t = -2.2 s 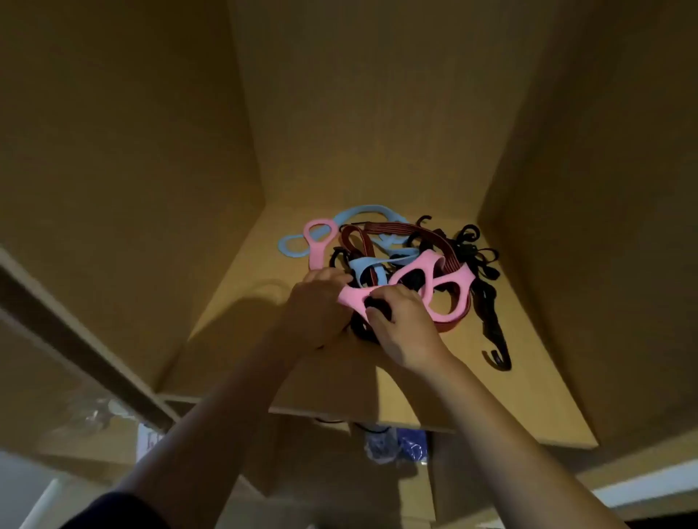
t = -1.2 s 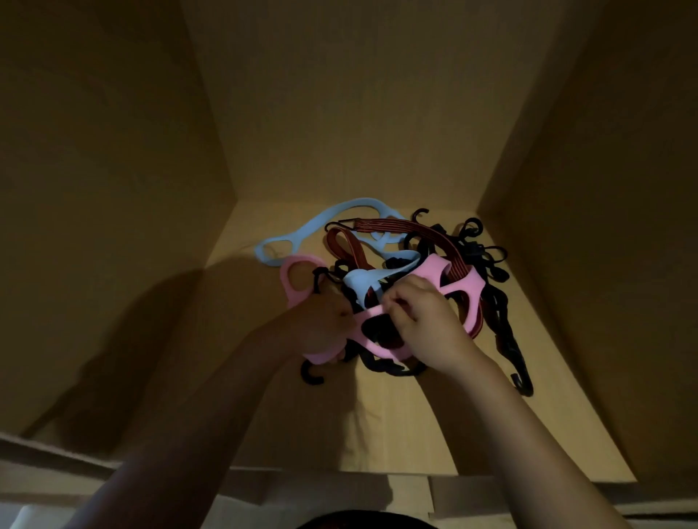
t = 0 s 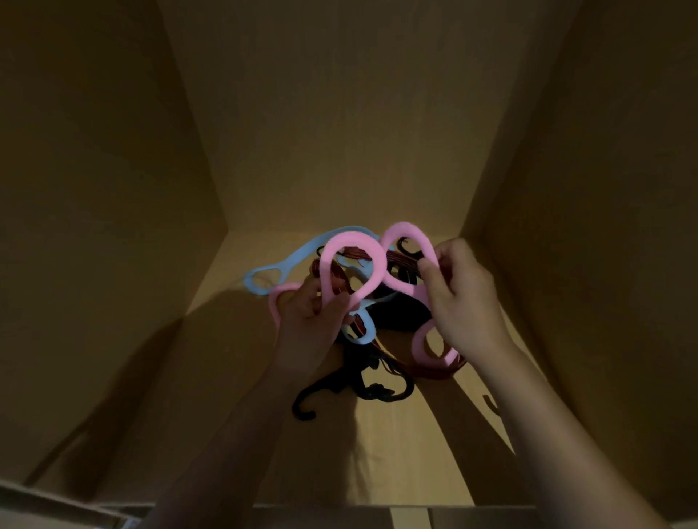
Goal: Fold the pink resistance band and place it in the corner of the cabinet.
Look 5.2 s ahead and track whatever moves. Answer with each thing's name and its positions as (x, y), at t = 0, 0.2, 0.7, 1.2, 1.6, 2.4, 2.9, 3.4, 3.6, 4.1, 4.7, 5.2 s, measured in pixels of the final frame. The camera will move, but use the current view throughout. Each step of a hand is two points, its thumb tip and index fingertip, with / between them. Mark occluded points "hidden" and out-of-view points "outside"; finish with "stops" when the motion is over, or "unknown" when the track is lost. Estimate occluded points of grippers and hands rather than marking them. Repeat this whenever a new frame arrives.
pink resistance band: (376, 278) (378, 251) (369, 292) (365, 302) (375, 235) (398, 92) (409, 98) (364, 214) (339, 246) (202, 290) (174, 310) (193, 335)
left hand: (350, 292)/(350, 296) (344, 274)/(341, 278) (356, 283)/(359, 272) (357, 285)/(364, 283) (358, 214)/(376, 215) outside outside (328, 130)/(359, 135) (317, 210)/(337, 223) (209, 252)/(224, 265) (176, 287)/(160, 275) (210, 331)/(190, 303)
right hand: (420, 254)/(423, 260) (423, 229)/(425, 236) (390, 260)/(385, 271) (376, 280)/(374, 284) (377, 244)/(358, 247) (393, 83)/(393, 104) (400, 94)/(373, 148) (343, 143)/(328, 143) (311, 166)/(303, 183) (206, 218)/(216, 255) (178, 255)/(170, 260) (199, 268)/(198, 279)

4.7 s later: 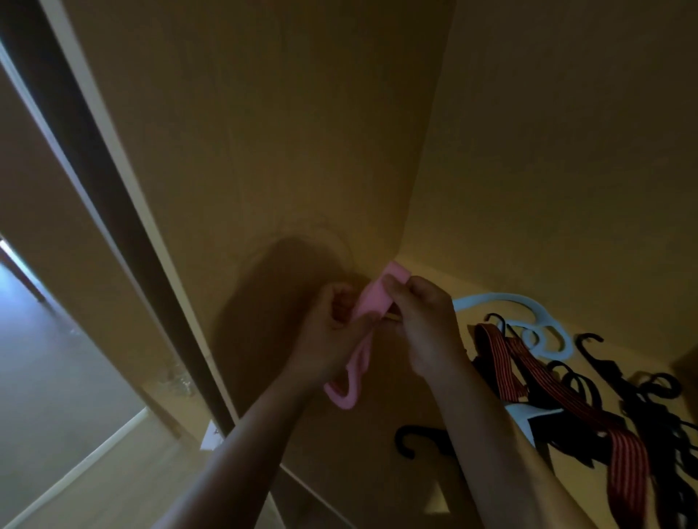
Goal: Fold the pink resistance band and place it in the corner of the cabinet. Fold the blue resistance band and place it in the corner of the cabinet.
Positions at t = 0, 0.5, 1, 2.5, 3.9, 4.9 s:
pink resistance band: (365, 322) (359, 342) (360, 360) (374, 375) stops
blue resistance band: (523, 319) (523, 319) (523, 319) (523, 312) (561, 406) (594, 362)
left hand: (376, 305)/(365, 288) (378, 350)/(367, 315) (366, 350)/(357, 323) (507, 308)/(502, 298) (559, 435)/(517, 422) (577, 322)/(567, 300)
right hand: (386, 278)/(377, 279) (387, 290)/(382, 298) (386, 318)/(382, 332) (527, 329)/(531, 305) (602, 428)/(593, 436) outside/(687, 330)

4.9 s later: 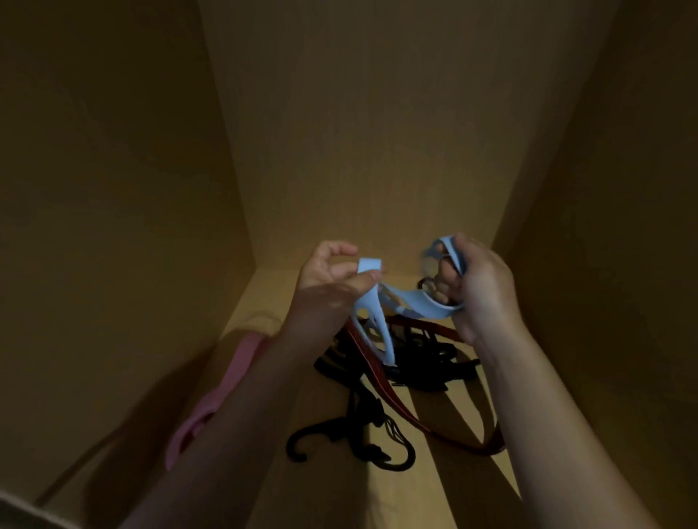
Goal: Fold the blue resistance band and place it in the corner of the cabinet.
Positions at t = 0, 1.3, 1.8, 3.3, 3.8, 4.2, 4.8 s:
blue resistance band: (398, 298) (394, 365) (394, 346) (380, 327) (381, 320) (386, 330) (380, 332)
left hand: (378, 272)/(362, 257) (395, 327)/(385, 333) (400, 310)/(409, 299) (402, 298)/(396, 301) (401, 308)/(399, 317) (389, 341)/(389, 326) (385, 357)/(392, 329)
right hand: (454, 235)/(437, 250) (417, 312)/(410, 318) (388, 287)/(385, 256) (385, 300)/(390, 304) (374, 335)/(385, 320) (399, 306)/(401, 309) (400, 294)/(398, 291)

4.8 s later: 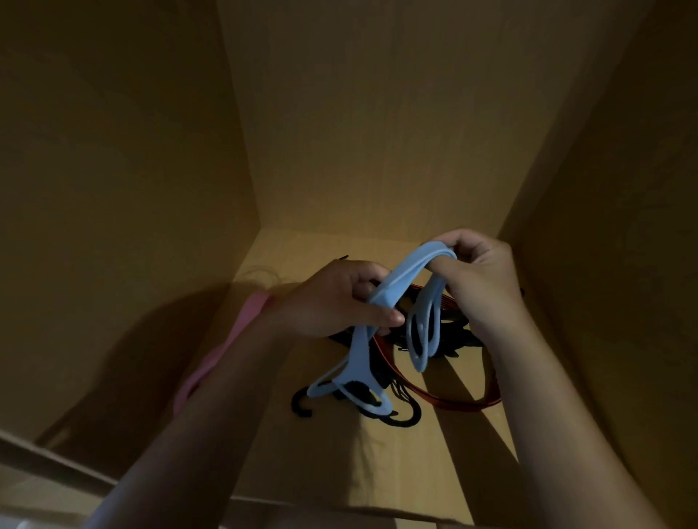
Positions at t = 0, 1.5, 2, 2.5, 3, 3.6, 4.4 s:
blue resistance band: (398, 292) (407, 279) (395, 278) (396, 263) (365, 241) (340, 247) (342, 248)
left hand: (401, 318)/(409, 290) (407, 293)/(391, 288) (404, 293)/(414, 308) (402, 293)/(391, 298) (354, 222)/(375, 240) (351, 196)/(365, 183) (347, 202)/(342, 176)
right hand: (420, 254)/(419, 250) (406, 218)/(413, 219) (405, 214)/(409, 215) (408, 215)/(412, 216) (380, 211)/(374, 221) (346, 229)/(329, 216) (340, 220)/(334, 221)

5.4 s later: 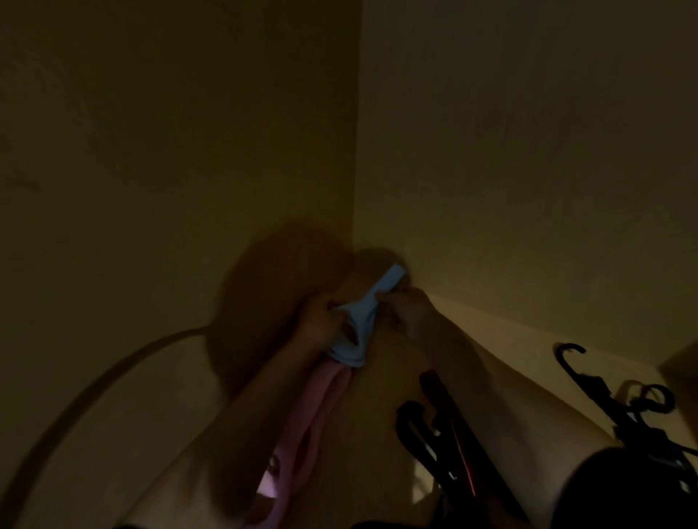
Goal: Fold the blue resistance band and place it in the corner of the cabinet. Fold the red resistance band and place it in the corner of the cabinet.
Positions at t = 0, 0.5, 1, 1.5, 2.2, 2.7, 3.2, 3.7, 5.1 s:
red striped band with hooks: (458, 436) (458, 436) (490, 423) (507, 393) (552, 312) (565, 222) (628, 173) (621, 219) (542, 305)
bunch of black hangers: (442, 458) (442, 458) (442, 458) (486, 480) hidden hidden hidden hidden hidden
left hand: (340, 310)/(344, 303) (347, 305)/(344, 303) (476, 414)/(473, 403) outside (686, 415)/outside unknown
right hand: (375, 297)/(376, 294) (381, 302)/(378, 310) (489, 371)/(486, 376) (576, 492)/(575, 469) (623, 437)/(652, 377) outside unknown

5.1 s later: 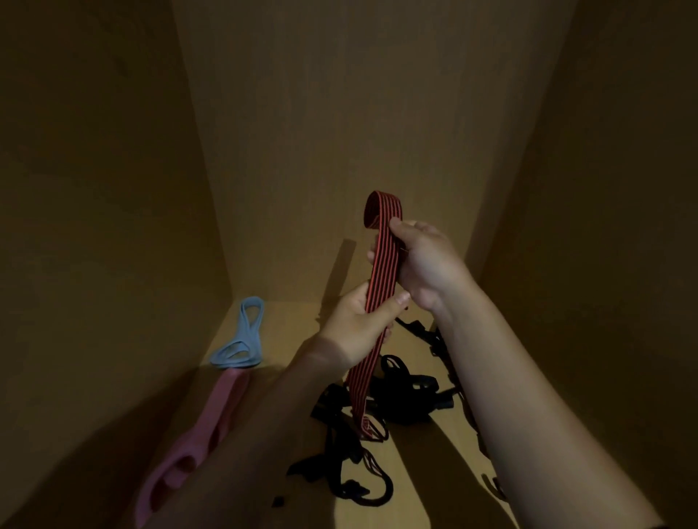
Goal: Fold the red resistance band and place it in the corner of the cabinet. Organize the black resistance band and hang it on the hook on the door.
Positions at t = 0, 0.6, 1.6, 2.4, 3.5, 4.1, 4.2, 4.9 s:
red striped band with hooks: (382, 289) (363, 288) (373, 317) (359, 363) (318, 330) (327, 321) stops
bunch of black hangers: (358, 420) (358, 420) (358, 420) (358, 420) (358, 420) (358, 420) (358, 420) (354, 440)
left hand: (403, 291)/(401, 301) (372, 249)/(389, 267) (395, 225)/(391, 216) (379, 312)/(383, 328) (298, 339)/(283, 333) (326, 361)/(322, 349) (344, 373)/(325, 369) (357, 406)/(324, 383)
right hand: (388, 219)/(384, 226) (404, 241)/(401, 214) (346, 324)/(345, 314) (334, 356)/(329, 356) (333, 327)/(335, 324) (338, 339)/(338, 328) (341, 355)/(341, 347) (368, 394)/(365, 387)

